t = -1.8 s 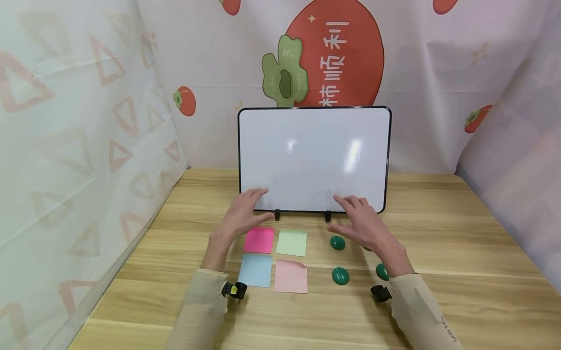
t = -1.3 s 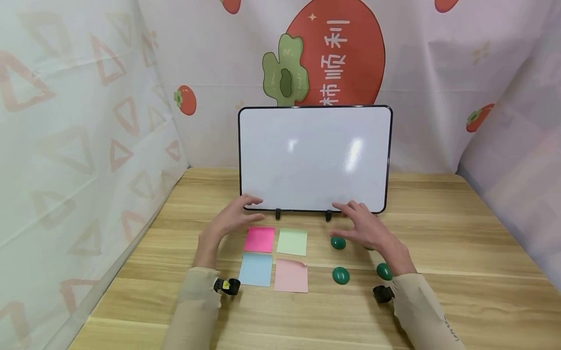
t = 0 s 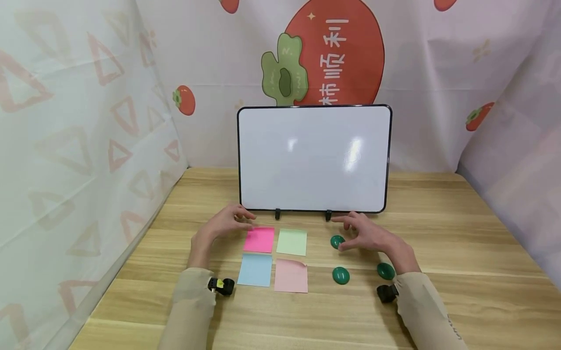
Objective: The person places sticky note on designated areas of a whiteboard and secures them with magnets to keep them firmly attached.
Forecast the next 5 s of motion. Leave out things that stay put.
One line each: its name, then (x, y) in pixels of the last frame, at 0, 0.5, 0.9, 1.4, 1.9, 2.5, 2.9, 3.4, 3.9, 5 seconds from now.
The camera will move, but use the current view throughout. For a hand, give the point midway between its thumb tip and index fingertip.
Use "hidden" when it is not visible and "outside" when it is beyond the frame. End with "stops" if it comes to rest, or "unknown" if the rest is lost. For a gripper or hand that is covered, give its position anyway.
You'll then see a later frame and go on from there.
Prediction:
hot pink sticky note: (259, 240) (259, 240) (259, 240) (259, 240) (259, 239) (261, 236) (263, 234) (268, 218) (268, 200) (266, 168)
left hand: (254, 225) (253, 227) (252, 230) (250, 233) (251, 232) (251, 229) (254, 225) (256, 210) (254, 194) (253, 160)
right hand: (336, 235) (339, 239) (339, 241) stops

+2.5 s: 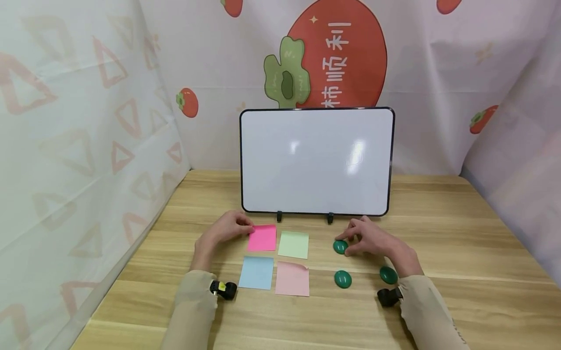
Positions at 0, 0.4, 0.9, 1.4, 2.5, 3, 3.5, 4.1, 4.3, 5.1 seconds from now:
hot pink sticky note: (262, 238) (264, 236) (269, 219) (269, 201) (268, 170) stops
round green magnet: (340, 247) (340, 247) (340, 247) (340, 247) (340, 247) (340, 247) (340, 247) (341, 247) (340, 246) (328, 232)
left hand: (253, 231) (256, 227) (258, 212) (256, 195) (255, 162) stops
right hand: (342, 248) (341, 249) (342, 248) (341, 249) (341, 248) (342, 248) (342, 248) (341, 249) (341, 248) (330, 235)

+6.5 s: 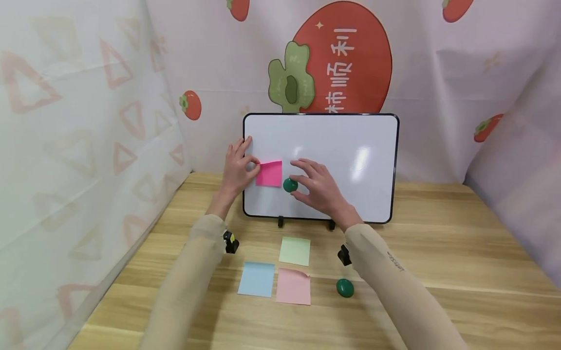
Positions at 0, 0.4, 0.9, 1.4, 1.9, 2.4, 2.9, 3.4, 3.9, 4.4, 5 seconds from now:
round green magnet: (290, 185) (278, 171) (270, 165) stops
left hand: (256, 164) (257, 164) (256, 164) (257, 163) (257, 163) (257, 162) (257, 162) (259, 163) (258, 167) (263, 170) (270, 178)
right hand: (291, 187) (277, 172) (269, 164) (267, 162) (267, 162) (267, 162) (266, 162) (271, 163) (282, 167) (288, 174) (294, 183)

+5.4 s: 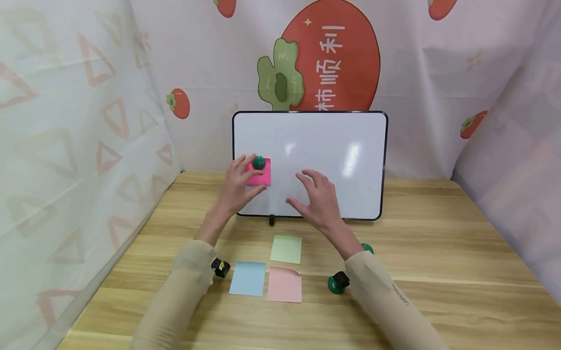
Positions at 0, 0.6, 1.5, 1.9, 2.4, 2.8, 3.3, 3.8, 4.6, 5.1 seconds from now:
left hand: (263, 182) (271, 199) (280, 224) (281, 234) (278, 241) (277, 244) (276, 243) (276, 240) stops
right hand: (291, 188) (305, 204) (311, 224) (310, 231) (315, 238) (319, 252) (323, 265) (329, 275) (334, 285) (336, 287)

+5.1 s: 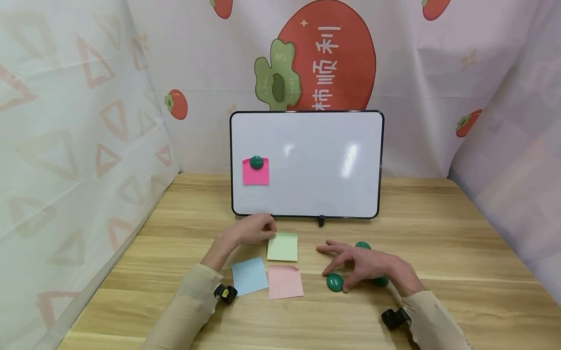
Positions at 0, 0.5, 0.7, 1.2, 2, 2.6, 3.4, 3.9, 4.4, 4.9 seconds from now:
light green sticky note: (282, 247) (282, 248) (283, 248) (282, 249) (282, 249) (283, 241) (284, 200) (285, 183) (287, 174) (289, 173)
round green magnet: (335, 282) (335, 282) (335, 282) (336, 283) (336, 284) (336, 283) (333, 279) (328, 269) (327, 263) (325, 254)
left hand: (274, 237) (273, 237) (273, 238) (273, 238) (273, 239) (275, 229) (270, 190) (270, 174) (273, 163) (277, 160)
right hand: (334, 285) (334, 285) (334, 285) (334, 285) (337, 290) (336, 289) (333, 284) (327, 273) (326, 265) (323, 257)

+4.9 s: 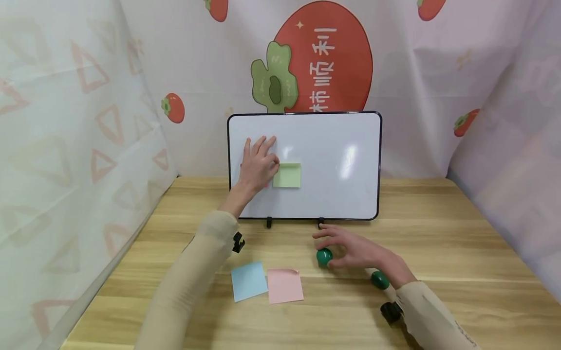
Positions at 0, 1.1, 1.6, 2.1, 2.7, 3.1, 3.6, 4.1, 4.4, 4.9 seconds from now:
round green magnet: (324, 257) (299, 188) (292, 173) (290, 165) stops
left hand: (275, 162) (276, 162) (276, 162) (276, 161) (276, 161) (274, 161) (267, 176) (254, 202) (253, 220) (254, 241)
right hand: (323, 259) (299, 190) (290, 174) (288, 164) (287, 163) (286, 162) (294, 170) (318, 187) (328, 197) (337, 208)

